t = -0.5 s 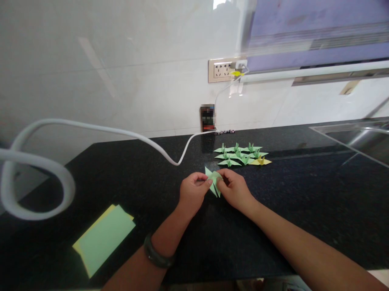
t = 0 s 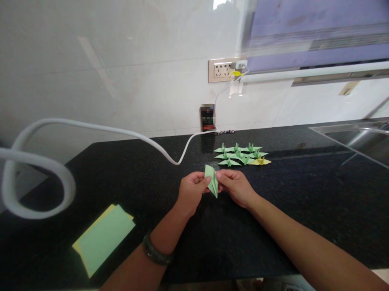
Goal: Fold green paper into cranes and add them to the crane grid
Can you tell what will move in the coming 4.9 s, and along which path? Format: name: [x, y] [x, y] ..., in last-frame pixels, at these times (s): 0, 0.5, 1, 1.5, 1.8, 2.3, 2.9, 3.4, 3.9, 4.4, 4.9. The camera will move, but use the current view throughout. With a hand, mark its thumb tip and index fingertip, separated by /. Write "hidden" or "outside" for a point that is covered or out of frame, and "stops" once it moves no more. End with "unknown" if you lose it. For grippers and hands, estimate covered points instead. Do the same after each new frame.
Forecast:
partly folded green origami paper: [211, 180] [211, 183] [212, 185] [211, 181] [213, 182] [213, 184] [214, 188] [216, 191] [216, 189] [216, 192] [217, 194]
left hand: [211, 177]/[211, 176] [211, 177]/[211, 178] [212, 177]/[215, 176] [219, 184]/[217, 179] [220, 185]/[220, 183] [219, 183]/[220, 185] [215, 182]/[221, 186] [218, 185]/[223, 191] [217, 182]/[224, 189] [219, 184]/[228, 191] [220, 186]/[227, 191]
right hand: [218, 176]/[212, 178] [218, 175]/[213, 183] [214, 180]/[208, 178] [216, 178]/[213, 179] [218, 175]/[213, 179] [216, 176]/[211, 177] [215, 179]/[210, 177] [217, 178]/[218, 183] [217, 179]/[212, 177] [217, 180]/[213, 179] [218, 178]/[216, 181]

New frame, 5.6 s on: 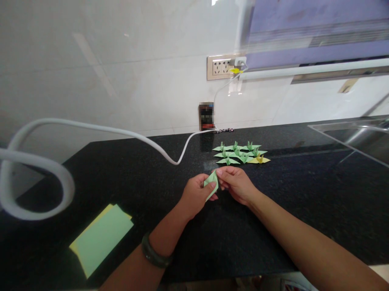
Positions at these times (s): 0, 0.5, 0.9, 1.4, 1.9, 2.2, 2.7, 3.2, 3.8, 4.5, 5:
left hand: [217, 182]/[217, 185] [219, 186]/[213, 176] [218, 183]/[210, 174] [219, 185]/[221, 187] [218, 181]/[220, 179] [217, 183]/[221, 182] [219, 184]/[222, 186] [216, 184]/[219, 193] stops
right hand: [218, 174]/[214, 176] [216, 176]/[220, 183] [215, 177]/[218, 182] [218, 174]/[222, 179] [217, 177]/[217, 182] [216, 176]/[216, 174] [217, 174]/[219, 180] [215, 176]/[216, 183] [216, 175]/[217, 182] [213, 178]/[215, 184] [220, 171]/[218, 181]

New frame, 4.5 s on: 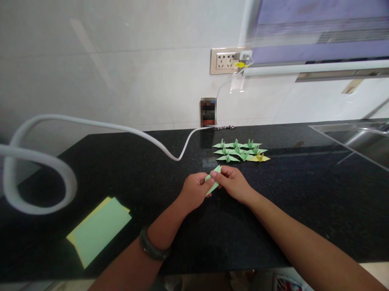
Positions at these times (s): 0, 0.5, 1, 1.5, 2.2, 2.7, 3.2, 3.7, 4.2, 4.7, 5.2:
partly folded green origami paper: [213, 181] [214, 180] [213, 177] [213, 177] [213, 179] [212, 179] [211, 177] [208, 185] [206, 184] [205, 183] [208, 180]
left hand: [215, 179]/[214, 188] [216, 179]/[215, 188] [217, 181]/[214, 190] [217, 180]/[217, 186] [216, 181]/[215, 187] [216, 180]/[217, 185] [213, 177]/[213, 180] [211, 172]/[214, 177] [209, 172]/[212, 177] [209, 173]/[212, 174] [209, 172]/[215, 174]
right hand: [213, 175]/[214, 181] [220, 168]/[218, 177] [214, 174]/[214, 176] [216, 172]/[213, 174] [217, 172]/[215, 177] [219, 175]/[213, 175] [215, 175]/[213, 171] [215, 175]/[214, 176] [214, 176]/[213, 178] [213, 176]/[213, 173] [215, 173]/[215, 174]

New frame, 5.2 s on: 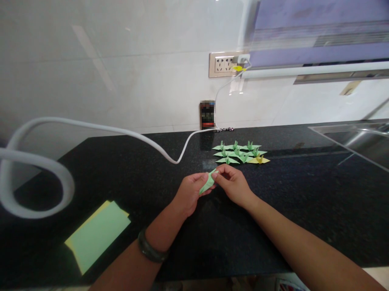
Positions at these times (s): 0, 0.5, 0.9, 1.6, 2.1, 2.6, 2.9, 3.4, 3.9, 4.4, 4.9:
partly folded green origami paper: [208, 183] [207, 182] [207, 181] [209, 185] [207, 181] [207, 181] [208, 180] [209, 181] [210, 181] [210, 180] [211, 172]
left hand: [208, 175]/[214, 177] [208, 174]/[213, 179] [209, 174]/[213, 179] [212, 176]/[215, 181] [217, 183]/[216, 184] [216, 183]/[216, 183] [215, 184]/[214, 187] [218, 187]/[216, 180] [211, 178]/[213, 184] [210, 178]/[210, 186] [205, 173]/[206, 180]
right hand: [214, 175]/[215, 177] [214, 175]/[215, 176] [214, 174]/[213, 170] [214, 177]/[216, 181] [214, 175]/[217, 181] [214, 176]/[216, 181] [216, 173]/[219, 178] [217, 173]/[219, 177] [215, 174]/[216, 178] [215, 173]/[221, 180] [221, 167]/[224, 174]

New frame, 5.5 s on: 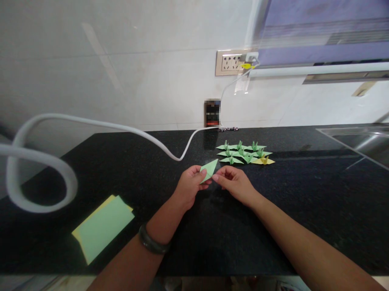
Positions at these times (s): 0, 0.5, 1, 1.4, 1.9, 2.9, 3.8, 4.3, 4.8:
partly folded green origami paper: [208, 170] [208, 176] [210, 178] [209, 178] [207, 176] [200, 173] [207, 181] [209, 176] [210, 179]
left hand: [207, 170]/[208, 173] [213, 176]/[214, 176] [215, 179]/[218, 178] [214, 179]/[215, 178] [214, 179]/[216, 177] [208, 172]/[209, 173] [210, 173]/[210, 179] [213, 174]/[213, 176] [215, 175]/[218, 178]
right hand: [216, 176]/[218, 177] [217, 177]/[215, 176] [218, 177]/[217, 179] [219, 178]/[217, 181] [217, 180]/[217, 183] [210, 188]/[205, 177] [213, 180]/[214, 184] [215, 178]/[215, 183] [216, 178]/[216, 182]

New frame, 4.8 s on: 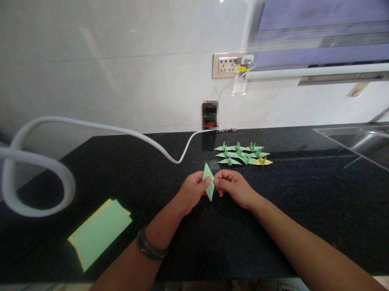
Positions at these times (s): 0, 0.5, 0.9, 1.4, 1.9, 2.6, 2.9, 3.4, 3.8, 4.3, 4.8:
left hand: [213, 177]/[216, 180] [208, 177]/[212, 178] [210, 181]/[216, 177] [213, 183]/[217, 175] [214, 180]/[215, 176] [211, 178]/[212, 175] [209, 177]/[210, 175] [210, 179]/[213, 176] [210, 179]/[211, 179] [210, 179]/[211, 173] [209, 178]/[212, 177]
right hand: [214, 180]/[215, 184] [213, 179]/[213, 182] [214, 178]/[213, 181] [216, 178]/[217, 180] [215, 179]/[214, 182] [215, 180]/[212, 181] [221, 174]/[219, 174] [218, 176]/[215, 178] stops

